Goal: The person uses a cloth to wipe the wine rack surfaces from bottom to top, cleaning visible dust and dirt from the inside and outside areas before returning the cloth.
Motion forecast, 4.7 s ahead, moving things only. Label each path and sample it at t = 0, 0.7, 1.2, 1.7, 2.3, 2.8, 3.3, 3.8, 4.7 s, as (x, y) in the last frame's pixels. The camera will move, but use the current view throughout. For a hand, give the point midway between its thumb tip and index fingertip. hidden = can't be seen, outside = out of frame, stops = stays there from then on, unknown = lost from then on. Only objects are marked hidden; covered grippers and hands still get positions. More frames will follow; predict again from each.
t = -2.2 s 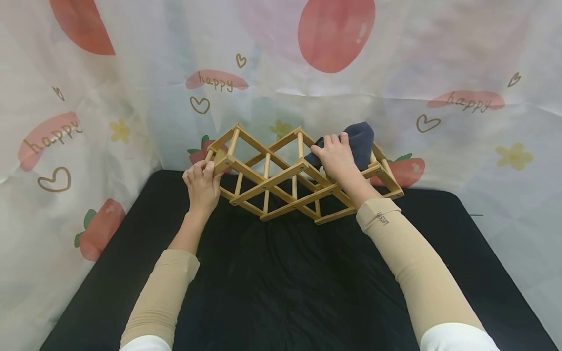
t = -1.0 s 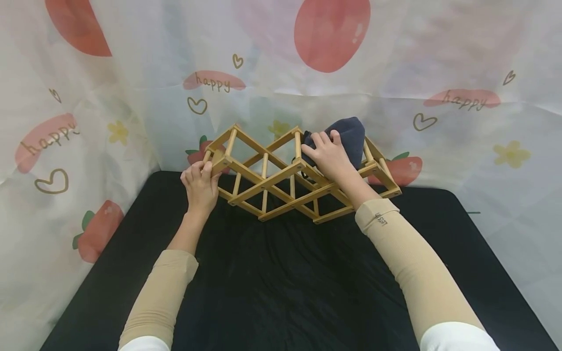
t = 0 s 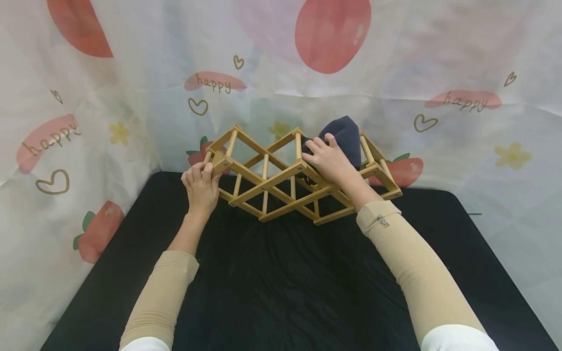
dark blue cloth mitt with pink lining: (335, 146) (341, 150) (339, 144) (345, 136) (380, 127) (411, 155) (432, 203) (436, 225) (429, 232)
left hand: (228, 170) (228, 171) (228, 171) (229, 171) (228, 171) (228, 171) (227, 172) (228, 175) (239, 198)
right hand: (319, 156) (322, 159) (323, 148) (328, 141) (355, 129) (380, 154) (409, 194) (415, 211) (410, 220)

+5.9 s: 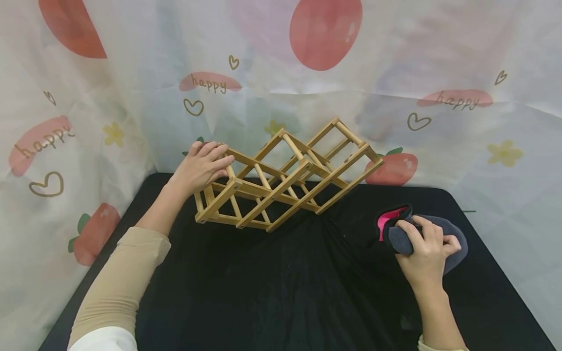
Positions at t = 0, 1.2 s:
wooden lattice wine rack: (284, 178) (277, 188)
left hand: (241, 166) (245, 184)

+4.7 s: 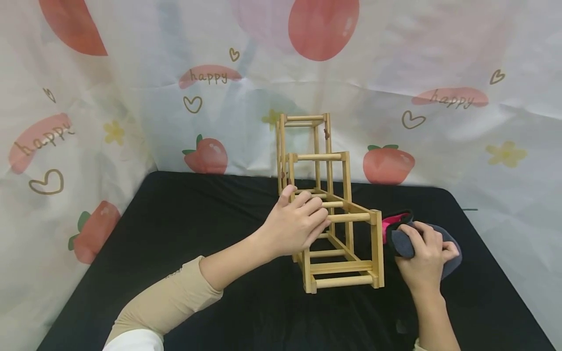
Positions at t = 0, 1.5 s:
left hand: (334, 218) (302, 169)

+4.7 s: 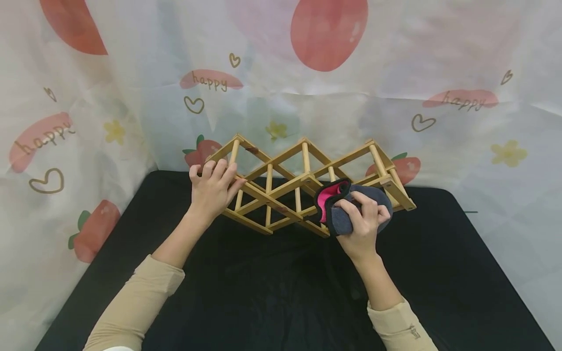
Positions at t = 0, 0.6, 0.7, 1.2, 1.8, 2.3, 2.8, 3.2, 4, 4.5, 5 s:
dark blue cloth mitt with pink lining: (354, 208) (341, 203) (341, 203) (342, 202) (363, 225) (337, 204) (362, 225) (351, 216) (361, 224) (364, 225) (338, 205)
right hand: (344, 206) (323, 199) (324, 198) (329, 192) (351, 211) (324, 192) (352, 210) (340, 203) (350, 210) (351, 211) (325, 194)

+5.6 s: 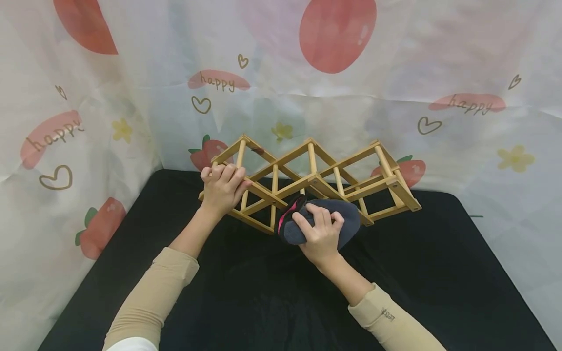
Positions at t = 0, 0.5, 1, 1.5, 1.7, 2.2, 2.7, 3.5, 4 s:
dark blue cloth mitt with pink lining: (319, 221) (303, 219) (302, 219) (304, 219) (305, 220) (320, 229) (322, 230) (309, 223) (322, 232)
right hand: (304, 215) (286, 213) (287, 210) (292, 209) (292, 210) (307, 219) (310, 220) (295, 215) (308, 223)

